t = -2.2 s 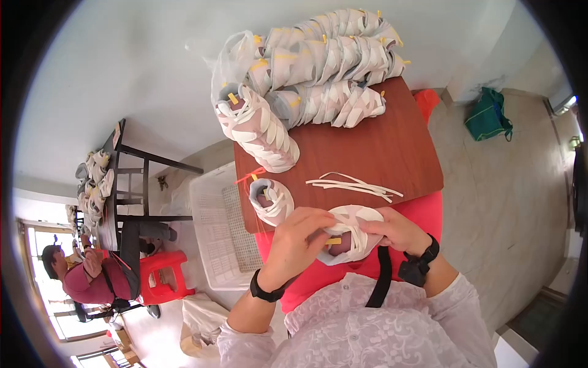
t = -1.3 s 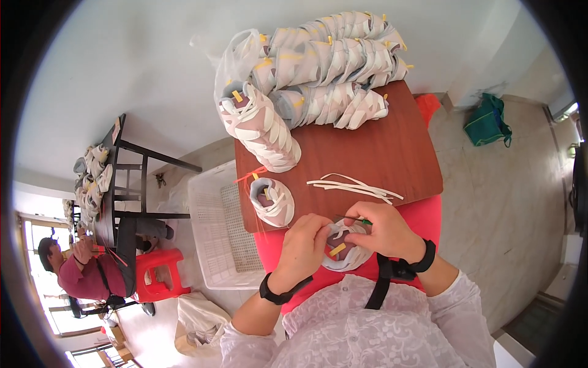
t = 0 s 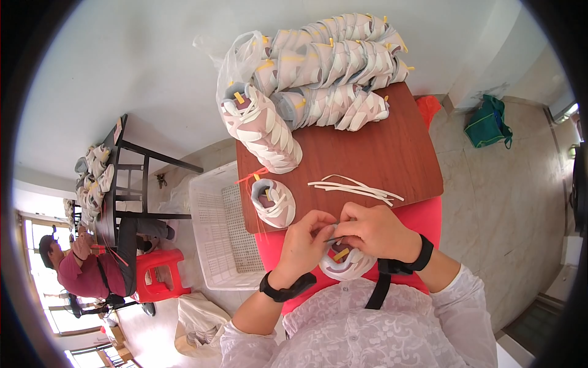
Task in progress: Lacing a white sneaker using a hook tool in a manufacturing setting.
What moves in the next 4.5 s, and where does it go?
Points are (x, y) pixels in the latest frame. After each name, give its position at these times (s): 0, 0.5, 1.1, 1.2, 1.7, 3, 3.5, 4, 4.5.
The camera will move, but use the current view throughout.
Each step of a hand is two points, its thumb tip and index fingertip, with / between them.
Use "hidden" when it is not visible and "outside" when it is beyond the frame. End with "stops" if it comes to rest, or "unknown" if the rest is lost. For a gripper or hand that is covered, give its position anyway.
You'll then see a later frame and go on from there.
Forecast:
white and pink sneaker upper: (346, 256) (343, 261) (351, 257) (352, 256) (356, 250) (362, 248) (364, 251) (354, 247) (356, 246)
green-handled hook tool: (336, 239) (347, 236) (359, 232) (360, 232) (366, 218) (371, 218) (369, 223) (361, 238) (364, 231)
left hand: (329, 227)/(330, 220) (329, 229)/(330, 224) (340, 252)/(338, 246) (338, 252)/(337, 245) (338, 240)/(333, 231) (341, 230)/(340, 226) (341, 229)/(342, 226) (344, 233)/(348, 225) (336, 225)/(338, 220)
right hand: (348, 242)/(342, 237) (350, 247)/(348, 245) (351, 236)/(353, 232) (351, 236)/(353, 232) (352, 231)/(353, 231) (357, 228)/(359, 228) (355, 234)/(357, 232) (351, 243)/(353, 237) (357, 232)/(355, 225)

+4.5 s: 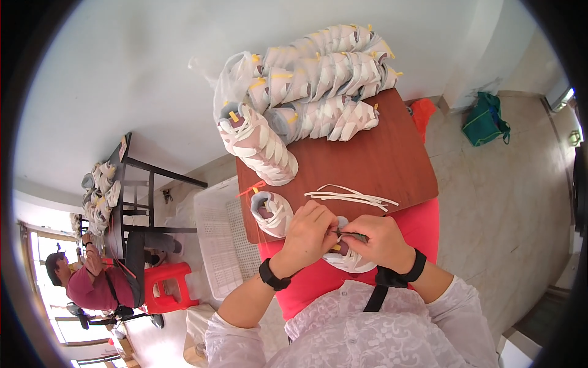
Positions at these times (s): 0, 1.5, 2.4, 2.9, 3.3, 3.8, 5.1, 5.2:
white and pink sneaker upper: (349, 251) (351, 249) (347, 251) (344, 248) (345, 229) (337, 228) (324, 220) (324, 220)
green-handled hook tool: (356, 236) (358, 229) (377, 222) (376, 221) (374, 220) (373, 219) (367, 212) (365, 212)
left hand: (330, 232)/(331, 227) (339, 234)/(339, 230) (325, 237)/(330, 228) (322, 239)/(325, 230) (332, 249)/(321, 238) (327, 236)/(319, 210) (323, 231)/(328, 227) (319, 229)/(325, 226)
right hand: (349, 238)/(347, 231) (351, 229)/(353, 221) (360, 227)/(359, 225) (351, 231)/(353, 216) (363, 215)/(350, 207) (356, 219)/(358, 207) (353, 217)/(359, 211) (352, 223)/(355, 217)

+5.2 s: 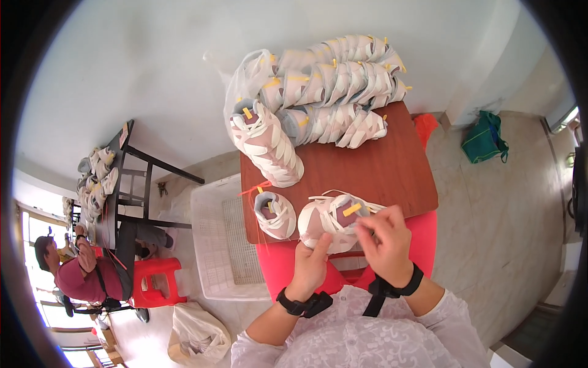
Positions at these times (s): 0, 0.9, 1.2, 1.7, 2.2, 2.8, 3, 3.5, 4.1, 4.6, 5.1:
white and pink sneaker upper: (332, 224) (333, 227) (329, 222) (332, 227) (332, 221) (331, 223) (329, 226) (293, 188) (253, 113) (250, 117) (250, 117)
green-handled hook tool: (373, 218) (358, 220) (352, 224) (355, 229) (364, 230) (368, 226) (367, 228) (353, 189) (289, 110) (288, 117) (290, 120)
left hand: (325, 232)/(331, 230) (337, 240)/(342, 230) (332, 233)/(333, 225) (332, 234)/(333, 226) (319, 235)/(322, 209) (318, 230)/(318, 209) (310, 224)/(324, 208) (271, 196)/(281, 173) (245, 122)/(239, 118) (249, 136)/(240, 126) (247, 139)/(235, 124)
right hand: (360, 227)/(363, 223) (345, 230)/(352, 225) (344, 232)/(350, 227) (346, 240)/(352, 236) (344, 235)/(355, 198) (347, 231)/(350, 205) (348, 232)/(347, 205) (326, 192)/(328, 158) (275, 114)/(276, 94) (277, 124)/(277, 104) (278, 125)/(280, 104)

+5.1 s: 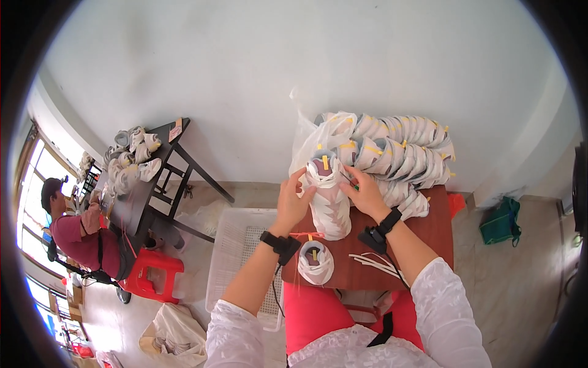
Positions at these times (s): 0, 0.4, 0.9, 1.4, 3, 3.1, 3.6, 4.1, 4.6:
green-handled hook tool: (353, 184) hidden hidden hidden hidden hidden (432, 307) (459, 254) hidden
short nested stack of sneaker uppers: (393, 196) (393, 196) (393, 196) (394, 203) (397, 223) stops
white shoelace: hidden hidden hidden hidden (400, 266) (401, 267) (404, 310) (425, 284) (421, 269)
left hand: (311, 190)/(303, 171) (325, 260)/(325, 250) (373, 216)/(356, 200) (358, 191)/(348, 186) (379, 308)/(383, 297) (381, 306)/(384, 294) (395, 309)/(402, 297) (393, 315)/(395, 309) (407, 265)/(416, 248)
right hand: (341, 186)/(347, 166) (422, 186)/(422, 184) (410, 204)/(417, 198) (411, 217)/(421, 207) (418, 277)/(421, 275) (418, 279)/(421, 276) (416, 311)/(417, 308) (456, 247)/(451, 251) (433, 231)/(431, 234)

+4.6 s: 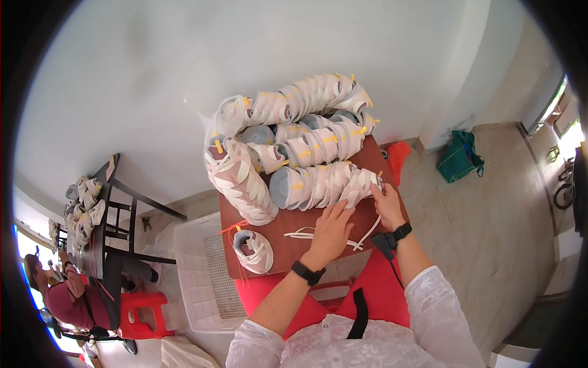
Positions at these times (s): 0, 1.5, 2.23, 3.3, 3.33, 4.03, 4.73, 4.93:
green-handled hook tool: hidden (336, 273) (358, 257) (328, 270) (328, 271) (346, 268) stops
white shoelace: (373, 227) hidden (356, 287) (339, 304) (338, 304) (330, 280) stops
white and pink sneaker upper: (366, 186) (317, 270) (326, 266) (316, 268) (315, 268) (317, 269) stops
left hand: (350, 227)/(353, 207) (315, 265)/(324, 252) (318, 267)/(321, 254) (322, 274)/(318, 260) (322, 274)/(318, 260) (316, 272)/(317, 260) (323, 280)/(324, 266) (326, 285)/(324, 267)
right hand: (373, 184)/(373, 189) (331, 276)/(333, 268) (343, 261)/(350, 252) (333, 268)/(336, 251) (333, 268)/(336, 254) (336, 272)/(336, 269) (332, 276)/(339, 270) (333, 277)/(339, 271)

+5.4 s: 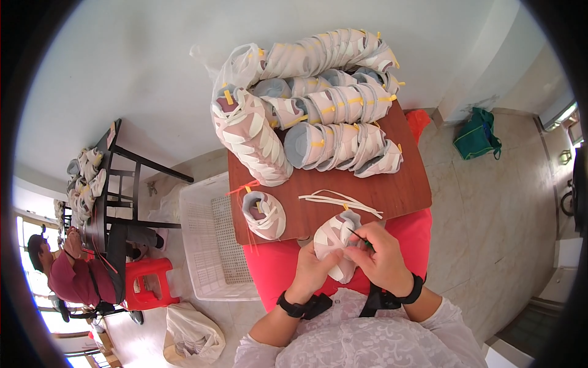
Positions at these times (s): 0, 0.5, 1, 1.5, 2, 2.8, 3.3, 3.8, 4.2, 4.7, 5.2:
green-handled hook tool: (364, 241) (342, 249) (339, 247) (339, 248) (347, 239) hidden hidden (346, 235) (343, 240) (343, 234) (337, 230)
white shoelace: (342, 248) (346, 242) (352, 235) (350, 229) (336, 217) (335, 211) (339, 207) (341, 205) (338, 210) (337, 206) (338, 213)
white and pink sneaker upper: (337, 244) (330, 240) (327, 239) (324, 237) (327, 230) (328, 226) (331, 222) (331, 225) (329, 225) stops
left hand: (339, 250)/(338, 237) (329, 248)/(327, 235) (329, 249)/(327, 238) (328, 248)/(328, 238) (331, 240)/(332, 227) (329, 236)/(333, 224) (333, 232)/(333, 220) (331, 234)/(330, 222) (332, 238)/(332, 226) (330, 233)/(332, 222) (326, 230)/(326, 224)
right hand: (352, 248)/(356, 241) (351, 255)/(351, 250) (351, 257)/(348, 251) (346, 258)/(346, 254) (344, 249)/(345, 246) (343, 241)/(343, 240) (349, 239)/(346, 234) (352, 241)/(346, 235) (350, 245)/(351, 244) (345, 237)/(348, 238) (346, 236)/(349, 234)

